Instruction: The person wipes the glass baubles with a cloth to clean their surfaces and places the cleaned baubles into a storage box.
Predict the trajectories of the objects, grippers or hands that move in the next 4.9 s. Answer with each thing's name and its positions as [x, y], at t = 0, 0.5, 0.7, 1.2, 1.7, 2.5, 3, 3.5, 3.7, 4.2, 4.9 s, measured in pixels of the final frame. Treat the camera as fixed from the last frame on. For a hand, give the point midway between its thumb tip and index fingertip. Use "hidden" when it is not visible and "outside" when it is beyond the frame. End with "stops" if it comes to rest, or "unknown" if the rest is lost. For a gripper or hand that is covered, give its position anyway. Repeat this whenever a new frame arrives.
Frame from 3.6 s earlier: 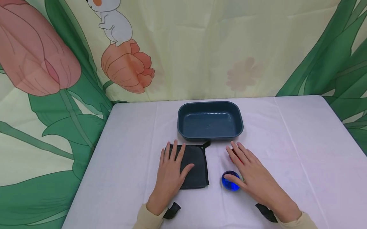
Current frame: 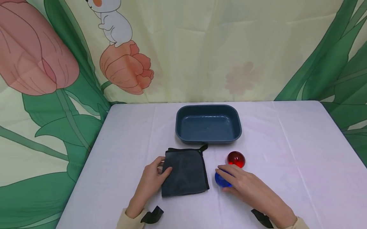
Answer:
dark grey cloth: [185, 172] [188, 174] [187, 173] [188, 173] [193, 175] [199, 172] [201, 170] [203, 169] [203, 170] [203, 171] [199, 169]
blue glass bauble: [224, 178] [222, 172] [220, 170] [213, 166] [210, 163] [210, 162] [211, 162] [212, 161] [212, 162] [211, 163] [207, 164]
left hand: [172, 165] [175, 166] [176, 164] [181, 163] [189, 163] [196, 166] [201, 167] [205, 165] stops
right hand: [222, 184] [220, 177] [216, 176] [210, 171] [208, 168] [208, 165] [209, 164] [210, 162] [211, 162] [210, 164] [208, 164]

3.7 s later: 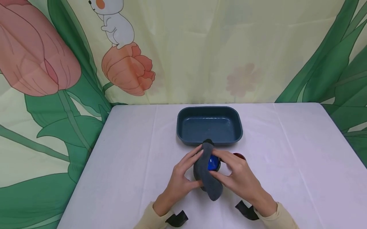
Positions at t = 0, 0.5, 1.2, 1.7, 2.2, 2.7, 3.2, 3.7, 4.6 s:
blue glass bauble: [213, 163] [213, 165] [209, 165] [205, 161] [205, 161] [207, 160] [206, 159] [208, 159] [210, 159]

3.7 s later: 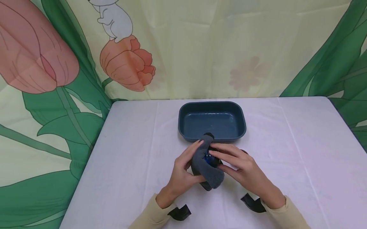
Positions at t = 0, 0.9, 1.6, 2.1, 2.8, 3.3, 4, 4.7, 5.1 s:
right hand: [217, 162] [216, 161] [218, 155] [220, 159] [220, 158] [221, 158] [222, 160] [222, 155] [222, 155]

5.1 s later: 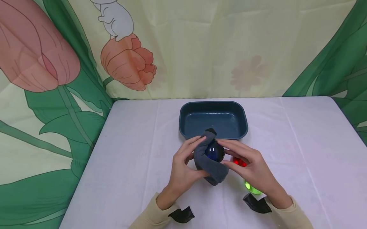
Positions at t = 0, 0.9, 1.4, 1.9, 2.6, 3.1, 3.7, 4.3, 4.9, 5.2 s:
right hand: [223, 155] [221, 156] [221, 153] [217, 160] [220, 159] [220, 156] [220, 161] [220, 155] [219, 160] [219, 159]

